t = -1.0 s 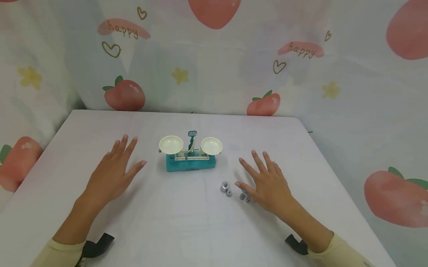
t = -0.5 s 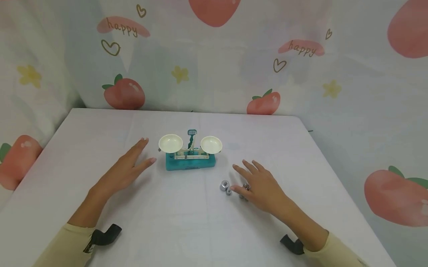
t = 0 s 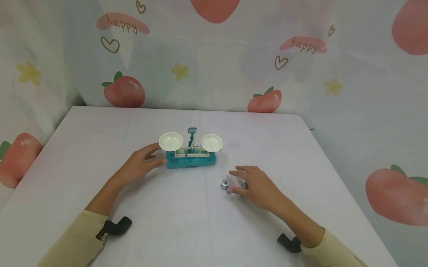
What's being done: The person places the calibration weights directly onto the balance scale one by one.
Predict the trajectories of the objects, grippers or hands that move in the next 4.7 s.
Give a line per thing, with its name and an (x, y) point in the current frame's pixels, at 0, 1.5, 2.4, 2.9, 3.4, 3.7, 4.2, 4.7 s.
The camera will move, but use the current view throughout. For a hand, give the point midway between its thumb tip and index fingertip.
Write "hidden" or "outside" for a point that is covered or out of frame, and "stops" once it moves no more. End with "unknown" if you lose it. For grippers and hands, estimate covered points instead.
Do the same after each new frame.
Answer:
large silver calibration weight: (225, 184) (225, 183) (225, 181) (224, 174) (214, 162) (206, 157) (191, 152) (184, 146)
left hand: (173, 151) (180, 156) stops
right hand: (236, 182) (232, 185) (230, 182) (230, 175) (219, 164) (212, 158) (197, 153) (190, 147)

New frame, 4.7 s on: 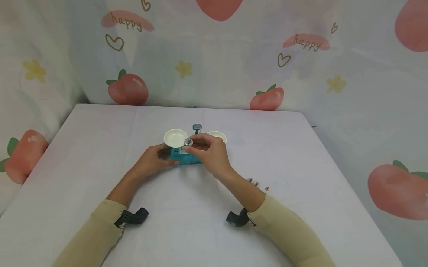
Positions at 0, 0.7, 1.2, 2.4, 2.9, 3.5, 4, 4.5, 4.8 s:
large silver calibration weight: (189, 142) (178, 140) (177, 141) (172, 141) stops
right hand: (195, 144) (184, 139) (183, 140) (179, 141) (184, 142) (207, 154) (234, 163) (246, 173) (246, 176)

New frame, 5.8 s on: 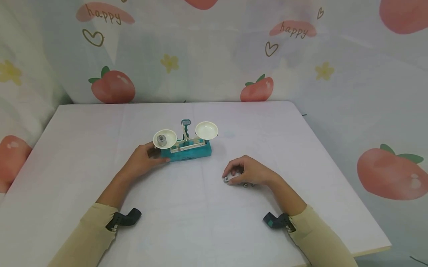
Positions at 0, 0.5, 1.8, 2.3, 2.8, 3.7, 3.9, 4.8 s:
small silver calibration weight: (227, 179) (227, 180) (211, 152) (199, 144) (184, 141) (170, 139) (168, 141) (167, 142)
right hand: (234, 181) (234, 181) (218, 154) (206, 145) (192, 142) (177, 140) stops

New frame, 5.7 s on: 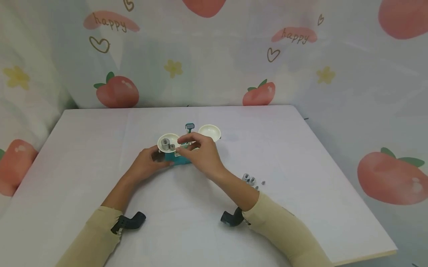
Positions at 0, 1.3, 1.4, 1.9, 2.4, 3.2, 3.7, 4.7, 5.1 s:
medium silver calibration weight: (252, 181) (252, 181) (252, 181) (252, 181) (252, 181) (252, 181) (252, 181) (255, 173) (254, 167)
right hand: (185, 146) (240, 157) (244, 158) (254, 174) (263, 178) (261, 182) (260, 183) (263, 175) (262, 169)

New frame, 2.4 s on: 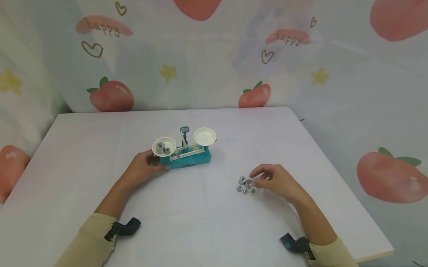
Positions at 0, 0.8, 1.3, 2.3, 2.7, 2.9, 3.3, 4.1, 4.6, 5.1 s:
medium silver calibration weight: (247, 184) (247, 184) (248, 184) (251, 176) (250, 170) (248, 161) (238, 148) (216, 133) (207, 132) (202, 133)
right hand: (259, 180) (258, 185) (256, 185) (259, 178) (258, 171) (256, 163) (246, 150) (224, 134) (215, 132) (210, 134)

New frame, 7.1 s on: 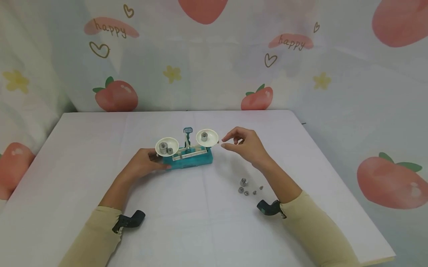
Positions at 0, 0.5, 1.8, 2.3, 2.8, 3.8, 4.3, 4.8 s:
medium silver calibration weight: (243, 182) (243, 182) (243, 182) (244, 182) (245, 181) (241, 155) (232, 141) (225, 137)
right hand: (231, 142) (242, 159) (252, 183) (252, 183) (251, 184) (247, 158) (238, 143) (230, 138)

